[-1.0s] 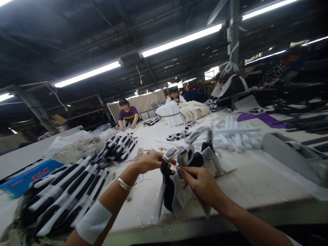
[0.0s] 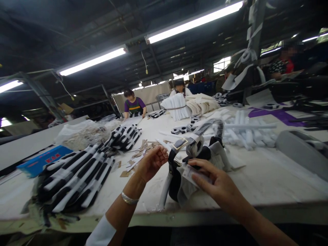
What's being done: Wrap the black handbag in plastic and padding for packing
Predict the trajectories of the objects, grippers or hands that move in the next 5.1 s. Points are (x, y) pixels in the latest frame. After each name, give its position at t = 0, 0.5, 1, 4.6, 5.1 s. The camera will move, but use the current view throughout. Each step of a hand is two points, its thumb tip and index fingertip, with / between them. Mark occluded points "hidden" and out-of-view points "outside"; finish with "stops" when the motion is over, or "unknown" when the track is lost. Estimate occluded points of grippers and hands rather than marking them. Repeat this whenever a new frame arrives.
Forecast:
paper hang tag with string: (192, 174) (176, 164) (170, 163) hidden hidden
black handbag wrapped in white padding: (195, 167) (195, 167) (195, 167) (110, 131) hidden
left hand: (161, 147)/(164, 150) (164, 155)/(167, 151) (159, 165)/(168, 157) (91, 127)/(91, 132) (111, 128)/(112, 132)
right hand: (193, 174)/(189, 163) (185, 166)/(177, 162) (177, 162)/(173, 160) (110, 119)/(121, 117) (131, 129)/(137, 134)

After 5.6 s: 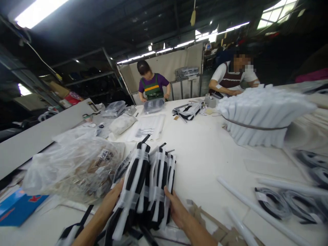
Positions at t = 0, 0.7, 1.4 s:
stack of black-and-white wrapped bags: (146, 188) (196, 126) (193, 124)
left hand: (122, 178)/(128, 181) (188, 117)/(183, 115) (160, 168)/(160, 157)
right hand: (167, 186)/(163, 183) (193, 141)/(193, 142) (180, 168)/(179, 167)

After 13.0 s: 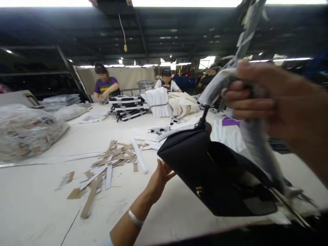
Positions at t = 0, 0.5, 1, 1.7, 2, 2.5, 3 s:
black handbag with gold clasp: (215, 174) outside (142, 214) (148, 217) (146, 196) (147, 197) (145, 194)
left hand: (159, 162)/(173, 156) outside/(134, 216) unknown

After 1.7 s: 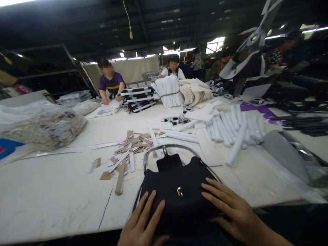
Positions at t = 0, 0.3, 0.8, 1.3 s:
black handbag with gold clasp: (179, 191) (173, 174) (174, 176) (171, 174)
left hand: (161, 227)/(163, 200) (156, 197)/(162, 176) (159, 198)/(176, 188) (165, 206)/(177, 192)
right hand: (213, 210)/(202, 192) (199, 187)/(191, 172) (195, 187)/(179, 181) (173, 179)/(174, 175)

